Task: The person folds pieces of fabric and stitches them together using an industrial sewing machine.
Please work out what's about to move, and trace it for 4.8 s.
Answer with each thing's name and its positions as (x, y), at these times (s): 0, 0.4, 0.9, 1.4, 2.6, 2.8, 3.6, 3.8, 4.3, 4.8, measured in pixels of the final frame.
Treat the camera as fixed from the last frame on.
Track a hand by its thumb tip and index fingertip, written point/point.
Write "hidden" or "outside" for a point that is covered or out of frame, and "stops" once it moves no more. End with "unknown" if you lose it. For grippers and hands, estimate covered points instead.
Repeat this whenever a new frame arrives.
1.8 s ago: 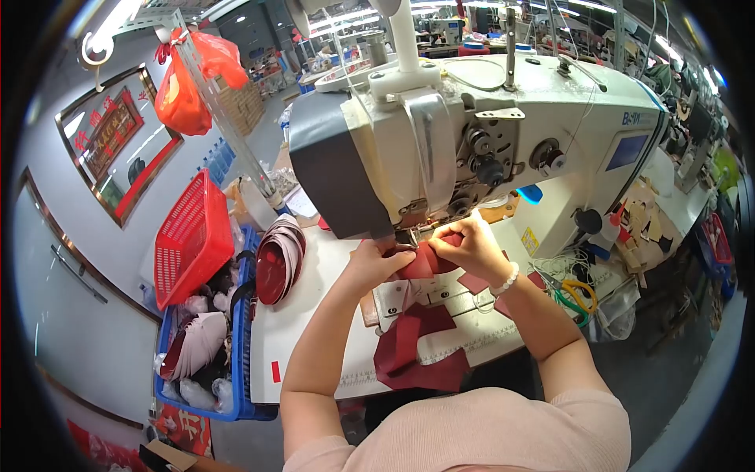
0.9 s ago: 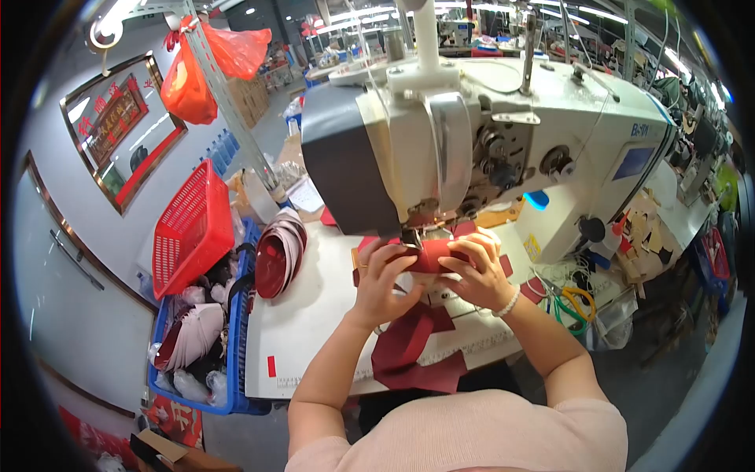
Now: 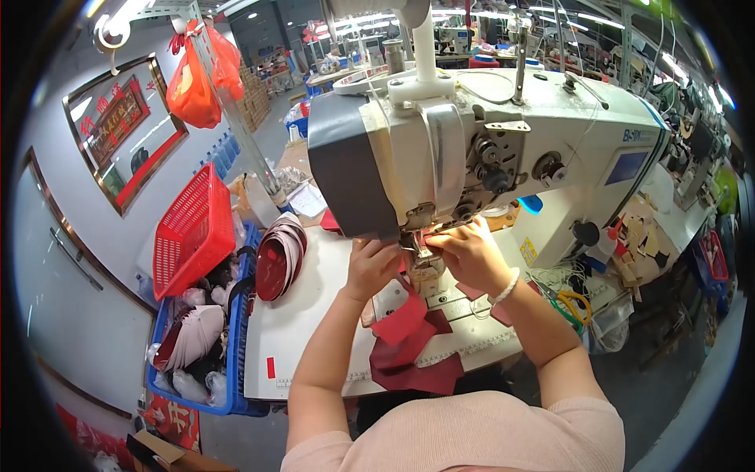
large red fabric shoe upper: (399, 267) (381, 258) (403, 269) (411, 271) (380, 256) (378, 254) (400, 260) (398, 262) (374, 252) (372, 253)
small red fabric strip: (434, 242) (435, 240) (464, 242) (444, 251) (434, 254) (432, 253) (433, 243) (434, 243) (449, 240) (459, 238)
left hand: (397, 260)/(402, 253) (403, 310)/(417, 309) (402, 265)/(401, 259) (413, 257)/(416, 255) (413, 282)/(416, 267) (410, 278)/(416, 267) (403, 260)/(407, 252) (400, 261)/(398, 243) (351, 237)/(330, 228) (392, 283)/(390, 276)
right hand: (444, 256)/(434, 247) (465, 250)/(454, 244) (474, 243)/(472, 243) (438, 240)/(442, 237) (445, 269)/(438, 258) (445, 267)/(437, 256) (449, 252)/(435, 245) (448, 249)/(434, 242) (431, 223)/(438, 224) (499, 283)/(493, 280)

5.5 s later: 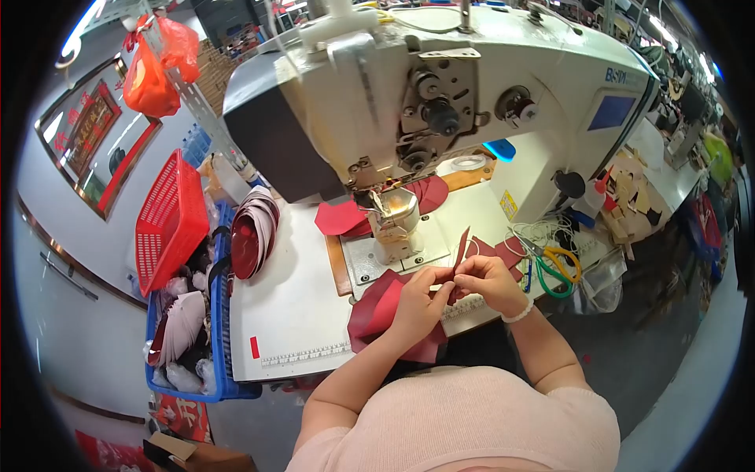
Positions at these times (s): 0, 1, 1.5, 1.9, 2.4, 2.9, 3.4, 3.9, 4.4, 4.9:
small red fabric strip: (459, 262) (405, 285) (386, 287) (382, 294) (381, 285) (370, 227) (369, 226) (370, 221) (431, 283) (415, 286)
left hand: (453, 285)/(450, 273) (389, 286)/(393, 276) (375, 292)/(371, 292) (370, 294)/(366, 292) (387, 278)/(386, 270) (369, 212)/(375, 210) (369, 213)/(373, 213) (355, 204)/(365, 206) (407, 297)/(405, 291) (390, 298)/(393, 291)
right hand: (457, 278)/(457, 278) (422, 284)/(420, 273) (402, 289)/(402, 280) (399, 294)/(399, 287) (401, 286)/(403, 283) (441, 296)/(446, 293) (440, 298)/(445, 294) (441, 297)/(445, 293) (431, 281)/(428, 266) (456, 281)/(459, 249)

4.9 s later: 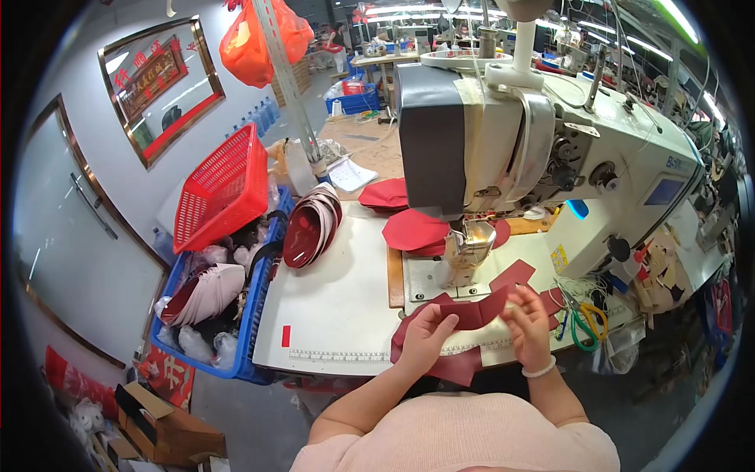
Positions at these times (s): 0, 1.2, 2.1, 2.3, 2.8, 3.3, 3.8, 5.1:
small red fabric strip: (475, 312) (519, 307) (512, 271) (499, 265) (461, 323) (490, 258) (491, 245) (486, 234)
large red fabric shoe upper: (406, 333) (436, 336) (451, 282) (444, 292) (423, 284) (431, 278) (440, 277) (438, 280)
left hand: (453, 317)/(456, 312) (454, 319)/(450, 302) (427, 268)/(432, 260) (439, 260)/(438, 262) (372, 228)/(384, 230) (441, 252)/(439, 255) (459, 236)/(463, 233) (451, 253)/(458, 247)
right hand: (511, 315)/(518, 287) (524, 308)/(525, 302) (512, 255)/(513, 254) (500, 254)/(503, 252) (453, 318)/(455, 316) (486, 249)/(490, 247) (479, 235)/(483, 238) (489, 256)/(485, 249)

